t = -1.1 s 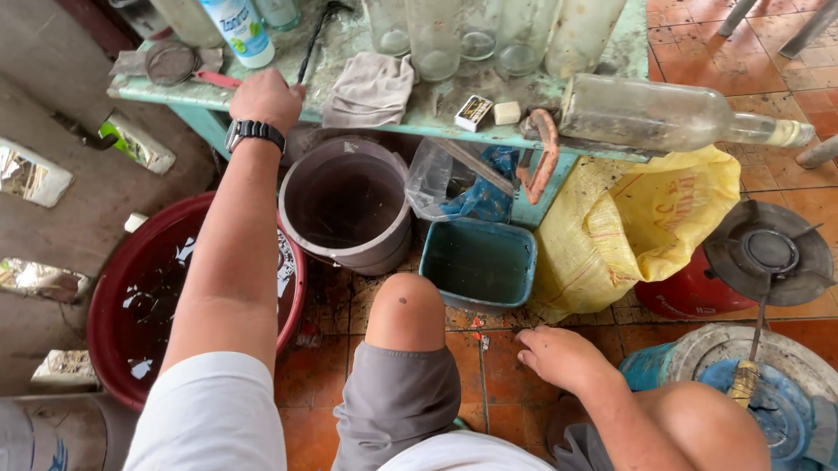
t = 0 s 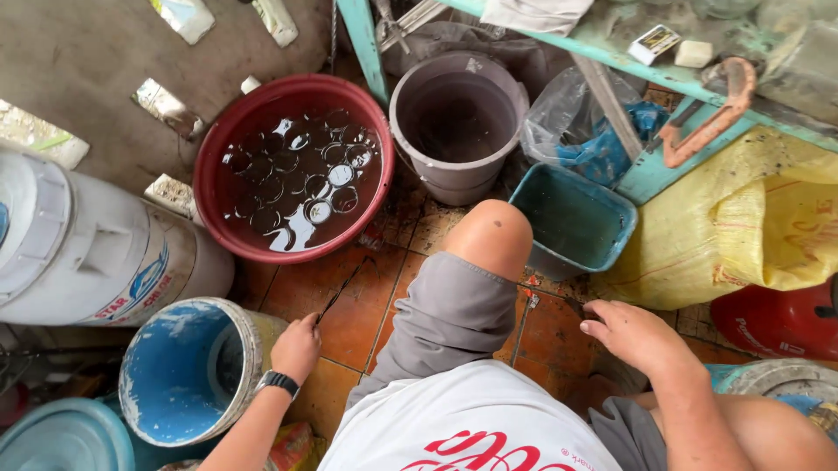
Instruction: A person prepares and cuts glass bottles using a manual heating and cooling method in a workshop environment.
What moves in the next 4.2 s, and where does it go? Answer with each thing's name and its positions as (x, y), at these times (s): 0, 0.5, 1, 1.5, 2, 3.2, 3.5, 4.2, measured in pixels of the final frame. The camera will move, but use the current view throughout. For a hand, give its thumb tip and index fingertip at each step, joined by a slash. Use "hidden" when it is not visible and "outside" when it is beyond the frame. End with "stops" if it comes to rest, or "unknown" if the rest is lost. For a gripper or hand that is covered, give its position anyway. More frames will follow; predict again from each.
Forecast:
thin black hooked metal rod: (340, 288) (334, 280) (359, 260) (358, 267) (373, 249) (385, 251) (380, 231) (391, 233)
left hand: (315, 327)/(317, 316) (335, 313)/(336, 306) (376, 298)/(371, 291) (367, 305)/(360, 292) (385, 285)/(376, 279) (376, 296)/(372, 273) (372, 276)/(367, 250) (380, 268)/(381, 244)
right hand: (584, 323)/(589, 307) (583, 327)/(590, 314) (579, 323)/(590, 318) (579, 322)/(588, 310) (570, 318)/(584, 307) stops

